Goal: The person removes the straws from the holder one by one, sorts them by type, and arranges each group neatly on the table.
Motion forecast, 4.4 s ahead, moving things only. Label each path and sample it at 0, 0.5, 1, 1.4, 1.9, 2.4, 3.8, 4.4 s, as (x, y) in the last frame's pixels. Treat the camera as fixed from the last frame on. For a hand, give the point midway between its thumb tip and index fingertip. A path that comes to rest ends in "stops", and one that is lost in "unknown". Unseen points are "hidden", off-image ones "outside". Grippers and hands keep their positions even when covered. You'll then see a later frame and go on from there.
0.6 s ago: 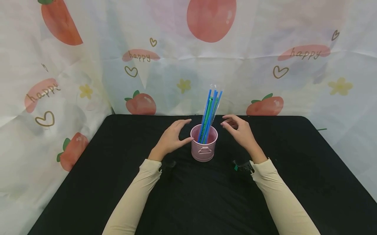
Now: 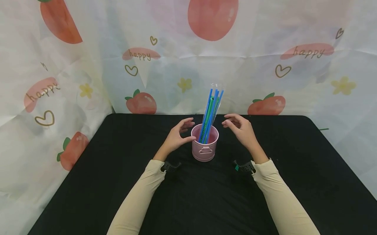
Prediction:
blue wrapped straw: (213, 119) (213, 119) (213, 119) (213, 119) (210, 120) (209, 119) (211, 115) (214, 107)
right hand: (232, 119) (230, 119) (226, 117) (221, 119) (218, 120) (214, 120) (217, 117) (220, 107)

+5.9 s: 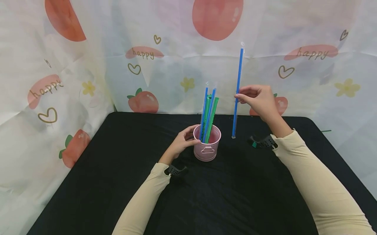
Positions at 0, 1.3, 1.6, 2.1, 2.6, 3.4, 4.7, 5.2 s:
blue wrapped straw: (237, 95) (242, 127) (242, 133) (241, 138) (239, 141) (239, 146) (237, 151) (237, 152)
right hand: (242, 95) (247, 121) (246, 127) (245, 131) (244, 134) (243, 138) (241, 144) (241, 146)

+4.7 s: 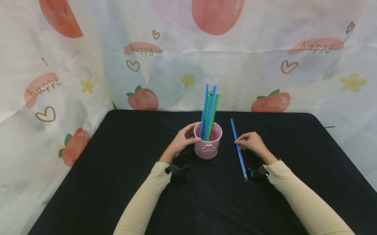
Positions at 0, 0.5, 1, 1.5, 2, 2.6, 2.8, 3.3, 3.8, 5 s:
right hand: (242, 142) (242, 144) (242, 144) (242, 143) (243, 144) (244, 144) (243, 143) (244, 143) (245, 135) (239, 115)

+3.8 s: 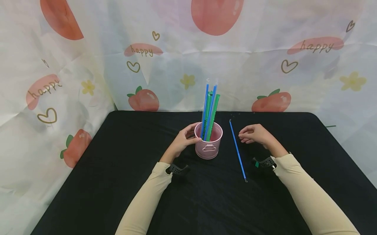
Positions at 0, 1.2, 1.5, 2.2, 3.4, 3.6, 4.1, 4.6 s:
right hand: (245, 135) (239, 115) (237, 114) (233, 112) (223, 114) (222, 115) (219, 114) (215, 114)

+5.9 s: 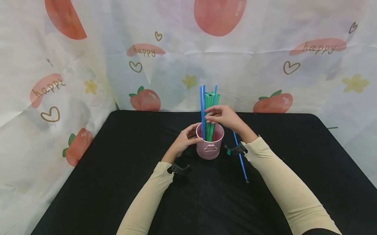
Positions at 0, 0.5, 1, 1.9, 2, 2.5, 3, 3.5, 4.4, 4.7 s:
blue wrapped straw: (203, 116) (200, 116) (197, 117) (193, 120) (193, 120) (193, 120) (194, 119) (196, 115) (202, 108) (204, 105)
right hand: (212, 115) (210, 117) (207, 119) (202, 123) (202, 123) (199, 122) (199, 121) (201, 116) (207, 105) (209, 101)

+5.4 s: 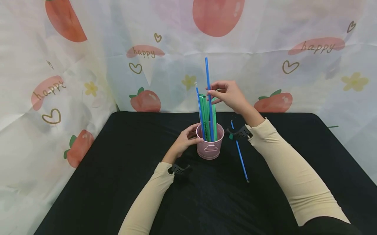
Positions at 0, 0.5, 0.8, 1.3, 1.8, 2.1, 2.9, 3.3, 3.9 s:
blue wrapped straw: (210, 99) (218, 94) (224, 89) (233, 91) (240, 101) (245, 110) (252, 131) (252, 137) (251, 141)
green wrapped straw: (214, 119) (214, 122) (228, 145) stops
right hand: (214, 92) (222, 85) (227, 80) (236, 82) (244, 90) (248, 98) (254, 118) (254, 124) (253, 128)

